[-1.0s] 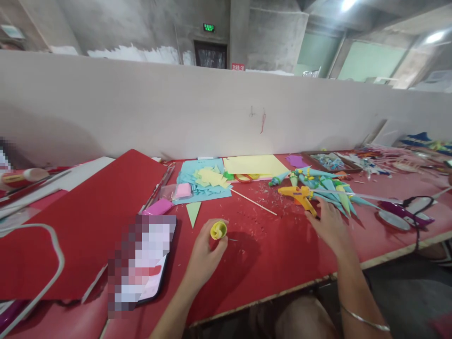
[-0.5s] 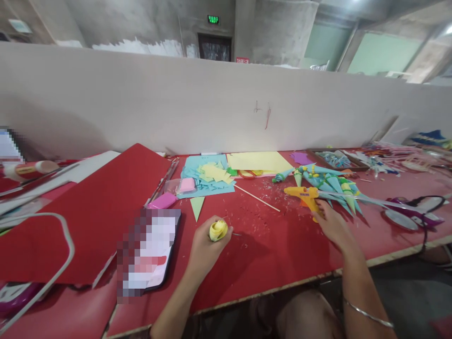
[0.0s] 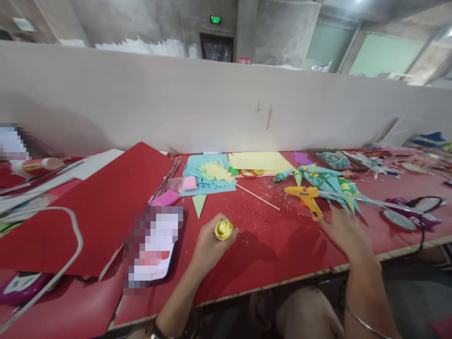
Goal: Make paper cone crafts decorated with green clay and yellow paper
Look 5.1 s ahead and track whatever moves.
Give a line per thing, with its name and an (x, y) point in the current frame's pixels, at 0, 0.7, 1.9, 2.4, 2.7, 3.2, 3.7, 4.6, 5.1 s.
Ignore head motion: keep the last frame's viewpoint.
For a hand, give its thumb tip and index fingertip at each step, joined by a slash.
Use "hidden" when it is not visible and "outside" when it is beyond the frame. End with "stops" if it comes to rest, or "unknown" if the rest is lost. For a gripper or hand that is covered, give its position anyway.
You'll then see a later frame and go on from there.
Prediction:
pale green paper cone with yellow swirl top: (224, 231) (228, 236) (238, 226) (237, 225) (233, 227) (229, 223) stops
clear plastic bag of green clay: (234, 171) (234, 171) (234, 171) (230, 170) (231, 174) (234, 186) (246, 242) (254, 239) (259, 232)
left hand: (236, 228)/(227, 234) (245, 238)/(238, 239) (238, 231)/(237, 225) (233, 232)/(235, 226) (232, 232)/(230, 216) (232, 222)/(222, 202) (244, 239)/(242, 232) (206, 225)/(191, 205) (232, 229)/(238, 222)
right hand: (320, 217)/(327, 212) (231, 245)/(221, 230) (231, 178)/(232, 172) (230, 173)/(232, 168) unknown

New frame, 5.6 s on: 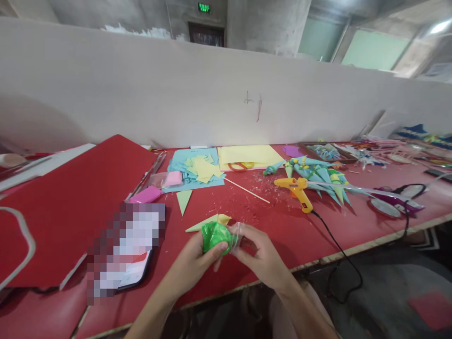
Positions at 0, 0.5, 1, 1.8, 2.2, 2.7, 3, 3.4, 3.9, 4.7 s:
clear plastic bag of green clay: (219, 237) (223, 238) (230, 241) (222, 233) (223, 243) (219, 238) (221, 237) (220, 234) stops
small ball of green clay: hidden hidden hidden (250, 233) (243, 250) (241, 246) (242, 241) (250, 225) (250, 236) (255, 229)
left hand: (227, 240)/(228, 235) (229, 238)/(228, 249) (234, 236)/(227, 253) (226, 235)/(228, 236) (223, 236)/(225, 235) (223, 233)/(225, 232) (225, 232)/(228, 231) (223, 228)/(225, 227) (221, 226)/(225, 222) (222, 228)/(225, 227)
right hand: (230, 248)/(224, 233) (228, 253)/(223, 250) (244, 238)/(245, 243) (248, 233)/(237, 229) (234, 258)/(229, 241) (228, 249)/(222, 240) (229, 242)/(226, 241) (257, 217)/(256, 222) (237, 235)/(232, 227) (251, 224)/(250, 217)

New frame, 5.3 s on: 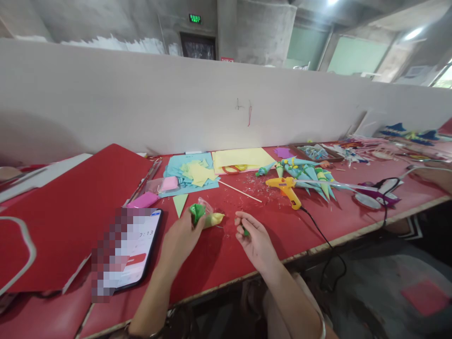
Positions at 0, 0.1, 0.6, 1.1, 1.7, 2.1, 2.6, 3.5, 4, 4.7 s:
pale green paper cone with yellow swirl top: (211, 219) (211, 219) (211, 219) (211, 219) (211, 219) (211, 219) (211, 219) (198, 209) (204, 212) (206, 229)
clear plastic bag of green clay: (199, 212) (199, 212) (188, 203) stops
small ball of green clay: (245, 231) (245, 231) (252, 230) (252, 230) (242, 231) (241, 231) (230, 230) (240, 235) (242, 232) (241, 229)
left hand: (202, 216)/(197, 221) (202, 217)/(195, 222) (219, 219)/(214, 203) (239, 229)/(242, 232) (237, 235)/(240, 235) (237, 238)/(240, 234) (227, 230)/(229, 228) (198, 219)/(198, 205) (201, 224)/(200, 220) (205, 229)/(211, 224)
right hand: (242, 219)/(240, 216) (242, 221)/(242, 214) (247, 221)/(249, 221) (251, 215)/(249, 221) (250, 218)/(236, 215) (250, 220)/(238, 209) (231, 230)/(225, 221) (241, 222)/(231, 242) (241, 221)/(234, 233) (242, 221)/(235, 230)

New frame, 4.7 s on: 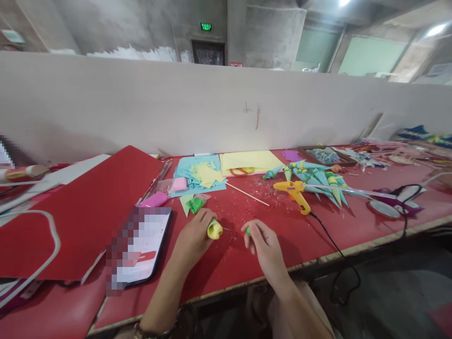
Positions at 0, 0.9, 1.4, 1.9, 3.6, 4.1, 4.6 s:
pale green paper cone with yellow swirl top: (214, 230) (225, 223) stops
small ball of green clay: (249, 231) (222, 247) (205, 257) hidden hidden hidden hidden
left hand: (212, 229)/(218, 224) (203, 217)/(225, 202) (195, 222)/(221, 202) unknown
right hand: (249, 223)/(242, 232) (213, 274)/(202, 238) (184, 306)/(179, 253) (204, 279)/(202, 233) (189, 303)/(185, 248) (214, 267)/(231, 218) (211, 271)/(202, 235)

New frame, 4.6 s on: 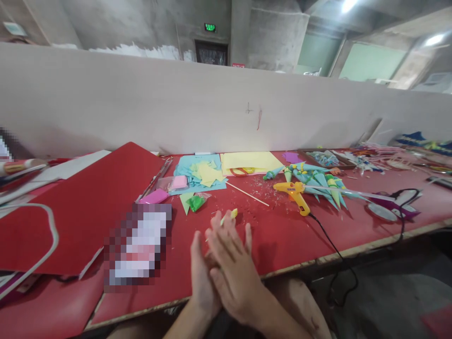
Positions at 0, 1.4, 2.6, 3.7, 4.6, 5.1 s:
pale green paper cone with yellow swirl top: (229, 218) (229, 218) (229, 218) (231, 220) (228, 235) (226, 236)
small ball of green clay: hidden hidden hidden (256, 217) (249, 225) (245, 227)
left hand: (201, 235)/(221, 212) (224, 213)/(237, 195) (179, 221)/(200, 199) (226, 229)/(228, 222) (227, 242)/(225, 232) (226, 243)/(224, 234)
right hand: (211, 269)/(203, 232) (202, 299)/(201, 243) (196, 306)/(194, 248) (256, 220)/(253, 211) (252, 227)/(248, 216) (248, 228)/(242, 222)

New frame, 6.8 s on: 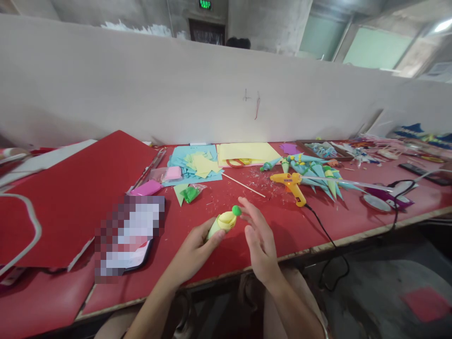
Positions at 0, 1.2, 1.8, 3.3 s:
pale green paper cone with yellow swirl top: (222, 225) (233, 221) (229, 217) (218, 202)
clear plastic bag of green clay: (191, 194) (191, 194) hidden (220, 232)
small ball of green clay: (236, 211) (239, 198) (221, 206) (218, 191)
left hand: (227, 230)/(232, 226) (234, 232)/(237, 236) (207, 198)/(202, 184) (226, 244)/(229, 215)
right hand: (247, 225)/(243, 201) (234, 218)/(232, 211) (232, 220)/(238, 201) (229, 232)/(227, 224)

